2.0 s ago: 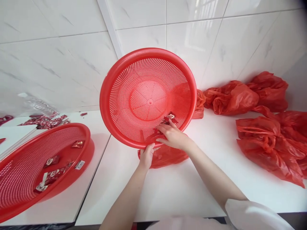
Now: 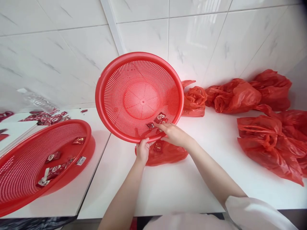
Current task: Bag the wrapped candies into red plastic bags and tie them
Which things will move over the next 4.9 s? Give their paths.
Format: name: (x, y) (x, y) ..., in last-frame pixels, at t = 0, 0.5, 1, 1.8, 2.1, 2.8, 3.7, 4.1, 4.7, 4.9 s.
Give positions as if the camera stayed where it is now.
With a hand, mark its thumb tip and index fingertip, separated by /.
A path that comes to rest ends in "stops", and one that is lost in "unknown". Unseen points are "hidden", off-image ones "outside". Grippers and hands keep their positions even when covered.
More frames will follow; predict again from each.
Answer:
red plastic colander basket: (141, 98) (136, 100) (142, 99) (137, 101) (143, 101) (141, 105) (156, 101) (149, 101) (141, 102) (138, 101)
small round wrapped candy: hidden (168, 136) (171, 145) stops
small round wrapped candy: (158, 124) (158, 124) (163, 125) (165, 135) (169, 154) stops
dark red wrapped candy: (151, 125) (151, 125) (151, 125) (151, 125) (153, 127) (161, 134) (161, 153) stops
red and white wrapped candy: (160, 118) (160, 118) (160, 118) (160, 118) (160, 118) (160, 118) (163, 132) (165, 133) (163, 144) (163, 144)
left hand: (149, 137)/(146, 129) (147, 136)/(143, 129) (150, 137)/(148, 130) (146, 136)/(144, 129) (151, 139)/(150, 133) (147, 136)/(148, 133) (153, 140)/(153, 133) (149, 138)/(149, 133) (146, 136)/(146, 132) (143, 136)/(143, 133)
right hand: (162, 138)/(154, 126) (164, 134)/(162, 138) (165, 136)/(161, 127) (165, 138)/(164, 140) (157, 138)/(154, 132) (165, 136)/(157, 127) (164, 145)/(159, 134) (166, 132)/(163, 134) (165, 132)/(165, 137) (170, 121)/(171, 124)

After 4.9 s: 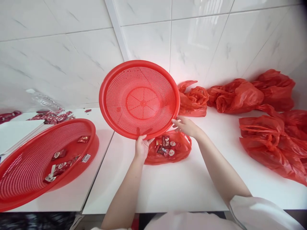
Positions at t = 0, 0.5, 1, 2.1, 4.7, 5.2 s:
red plastic colander basket: (141, 100) (150, 74) (177, 60) (50, 191) (42, 172) (42, 172)
red plastic colander basket: (47, 159) (47, 159) (56, 157) hidden (126, 112) (126, 112)
left hand: (146, 134)/(146, 131) (122, 132)/(120, 125) (108, 135)/(102, 134) unknown
right hand: (172, 120)/(173, 123) (183, 109)/(182, 107) (198, 102)/(197, 101) (118, 162)/(120, 162) (192, 144)/(187, 144) (192, 145)/(186, 144)

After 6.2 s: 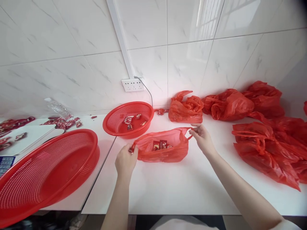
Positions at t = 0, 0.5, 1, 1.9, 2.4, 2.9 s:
red plastic bag: (161, 146) (164, 137) (167, 142) (172, 142) (171, 145) (170, 148)
left hand: (136, 146)/(134, 152) (141, 120)/(143, 123) (160, 121)/(162, 120) (172, 128)/(170, 125) (174, 129)/(173, 136) (179, 141)/(178, 132)
right hand: (190, 131)/(191, 126) (190, 111)/(191, 105) (170, 122)/(168, 114) (183, 116)/(184, 117) (177, 121)/(176, 124) (174, 129)/(168, 129)

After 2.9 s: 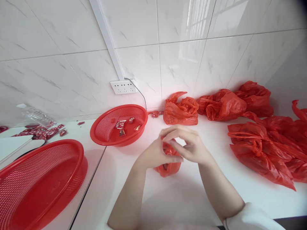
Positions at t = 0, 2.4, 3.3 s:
red plastic bag: (168, 161) (162, 151) (164, 154)
left hand: (178, 152)/(176, 141) (166, 151)/(171, 151) (164, 135)/(167, 143)
right hand: (171, 140)/(164, 142) outside (174, 126)/(179, 136)

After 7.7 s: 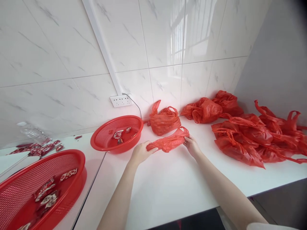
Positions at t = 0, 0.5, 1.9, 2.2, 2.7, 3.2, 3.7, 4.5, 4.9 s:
red plastic bag: (167, 141) (166, 153) (159, 149) (161, 152) (169, 159) (158, 157) (157, 159) stops
left hand: (157, 148)/(153, 148) (155, 154)/(158, 151) (160, 161)/(160, 153) (152, 157)/(148, 155) (153, 160)/(156, 153) (151, 160)/(148, 154) (154, 162)/(149, 155) (155, 175)/(157, 153) (123, 143)/(133, 144)
right hand: (184, 137)/(183, 134) (178, 145)/(182, 148) (167, 158)/(165, 161) (176, 154)/(177, 154) (164, 160)/(159, 158) (163, 156)/(159, 153) (165, 155)/(162, 155) (165, 166)/(161, 148) (164, 152)/(164, 147)

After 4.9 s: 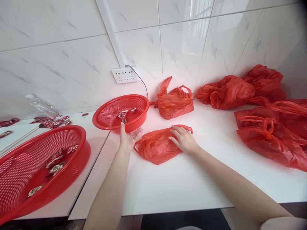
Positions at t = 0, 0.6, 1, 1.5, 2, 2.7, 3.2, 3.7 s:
red plastic colander basket: (121, 113) (132, 95) (162, 97) (129, 93) (123, 93) (152, 93) (154, 94) (157, 97)
red plastic bag: (161, 144) (164, 150) stops
dark red wrapped candy: hidden (153, 109) (173, 127) (168, 139) (166, 146) hidden hidden hidden
red and white wrapped candy: hidden hidden hidden (156, 117) (156, 117) (169, 124) (166, 128) (167, 129)
left hand: (123, 123)/(136, 125) (141, 131)/(142, 128) (156, 138)/(156, 132) (142, 133)/(139, 127) (139, 132)/(138, 127) (153, 136)/(150, 130) (152, 137)/(149, 130) (154, 137)/(154, 133)
right hand: (170, 137)/(170, 131) (171, 141)/(166, 134) (169, 143)/(163, 137) (172, 139)/(166, 133) (168, 150)/(165, 147) (169, 141)/(170, 125) (173, 137)/(169, 130) (170, 148)/(164, 145)

